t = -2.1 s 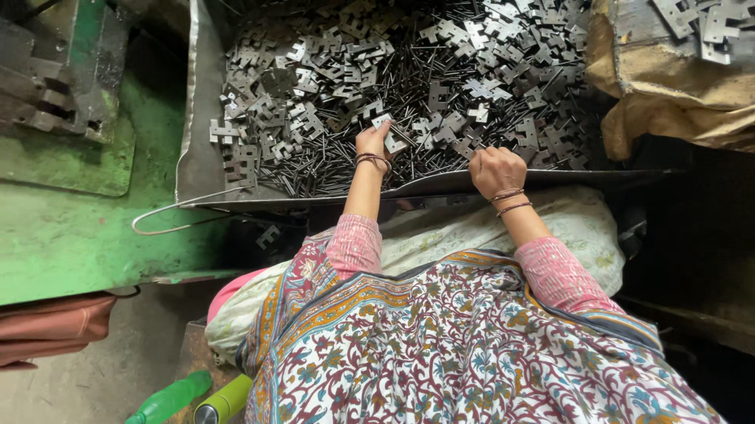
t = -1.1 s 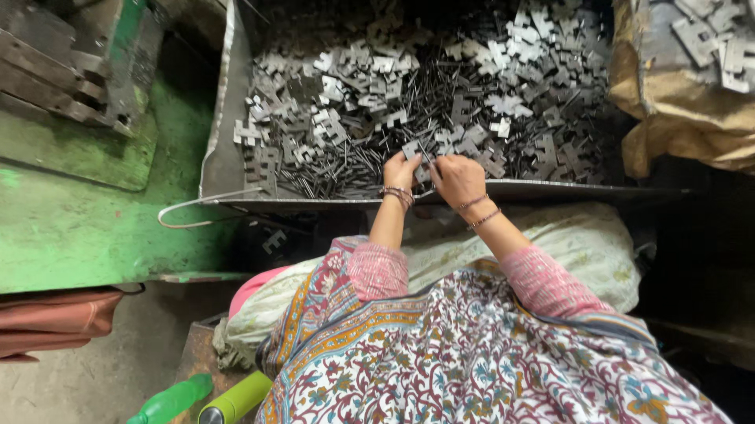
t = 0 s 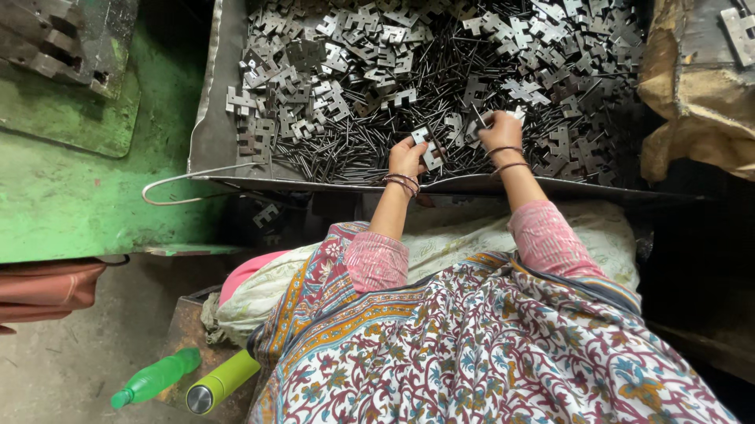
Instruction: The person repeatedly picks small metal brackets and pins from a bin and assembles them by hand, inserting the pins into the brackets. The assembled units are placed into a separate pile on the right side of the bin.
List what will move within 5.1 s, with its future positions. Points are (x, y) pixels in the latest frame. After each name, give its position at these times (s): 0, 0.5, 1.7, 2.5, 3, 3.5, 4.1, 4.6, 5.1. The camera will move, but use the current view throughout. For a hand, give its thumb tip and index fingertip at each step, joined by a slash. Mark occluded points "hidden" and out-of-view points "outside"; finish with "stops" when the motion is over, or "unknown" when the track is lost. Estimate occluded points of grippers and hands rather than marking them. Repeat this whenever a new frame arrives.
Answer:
notched metal hinge bracket: (427, 148) (426, 143) (425, 146) (462, 134) outside hidden hidden hidden hidden
notched metal hinge bracket: (477, 128) (436, 152) (436, 154) (469, 139) outside hidden hidden hidden hidden
left hand: (426, 143)/(429, 136) (424, 139)/(431, 136) (417, 138)/(424, 135) (426, 137)/(430, 128) (457, 146)/(456, 142) (454, 144)/(450, 146) (351, 111)/(350, 111) (339, 113)/(337, 113) (429, 95)/(427, 87)
right hand: (484, 131)/(490, 122) (448, 154)/(452, 150) (445, 159)/(444, 143) (471, 147)/(473, 130) outside unknown

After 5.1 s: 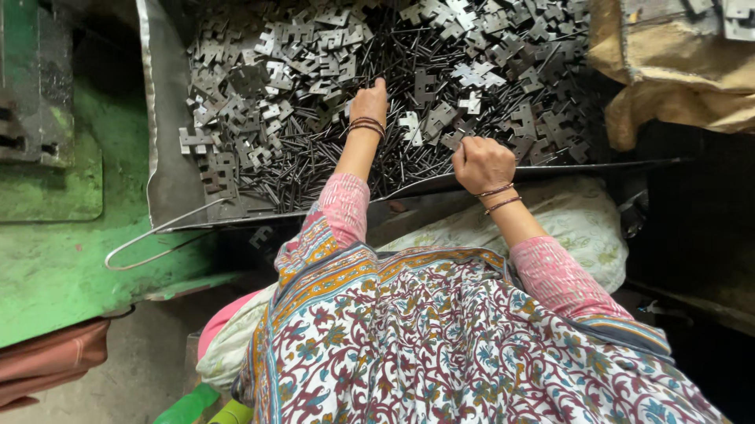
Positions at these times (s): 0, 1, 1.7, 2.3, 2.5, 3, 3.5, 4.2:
notched metal hinge bracket: hidden (394, 112) (395, 150) (393, 145) (396, 138) (393, 146) stops
notched metal hinge bracket: hidden hidden (469, 99) (393, 150) (396, 147) (406, 154) (400, 149) (397, 146)
left hand: (380, 100)/(377, 92) (400, 114)/(394, 112) (398, 144)/(398, 141) (380, 132)/(393, 142) (385, 130)/(393, 143) (394, 138)/(398, 137) (395, 139)/(396, 136) (391, 135)/(392, 131)
right hand: (460, 146)/(466, 154) (460, 147)/(465, 150) (469, 109)/(478, 95) (406, 163)/(402, 159) (402, 167)/(400, 162) (416, 166)/(411, 148) (399, 167)/(410, 154) (400, 165)/(397, 138)

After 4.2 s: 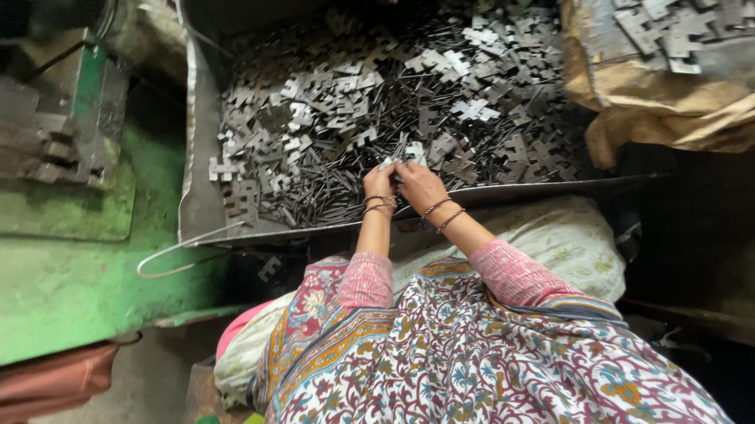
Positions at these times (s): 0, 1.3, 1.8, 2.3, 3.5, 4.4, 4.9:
left hand: (391, 163)/(393, 160) (435, 174)/(424, 173) (431, 170)/(421, 174) (406, 172)/(407, 172) (327, 148)/(324, 144) (400, 138)/(399, 138) (397, 141)/(393, 139)
right hand: (400, 185)/(398, 161) (615, 4)/outside outside (440, 172)/(443, 172) (447, 171)/(455, 179) stops

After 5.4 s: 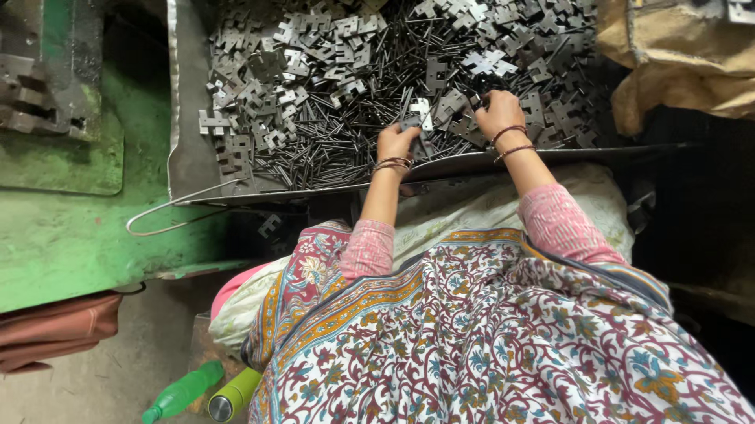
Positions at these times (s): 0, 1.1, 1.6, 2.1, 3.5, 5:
notched metal hinge bracket: (412, 127) (423, 139) (423, 143) (424, 135) (419, 129) (423, 128)
notched metal hinge bracket: (481, 102) (435, 125) (429, 138) stops
right hand: (481, 109)/(484, 102) (443, 136)/(437, 128) (435, 140)/(422, 129) (442, 127)/(436, 116) (436, 134)/(435, 117) (429, 143)/(424, 124)

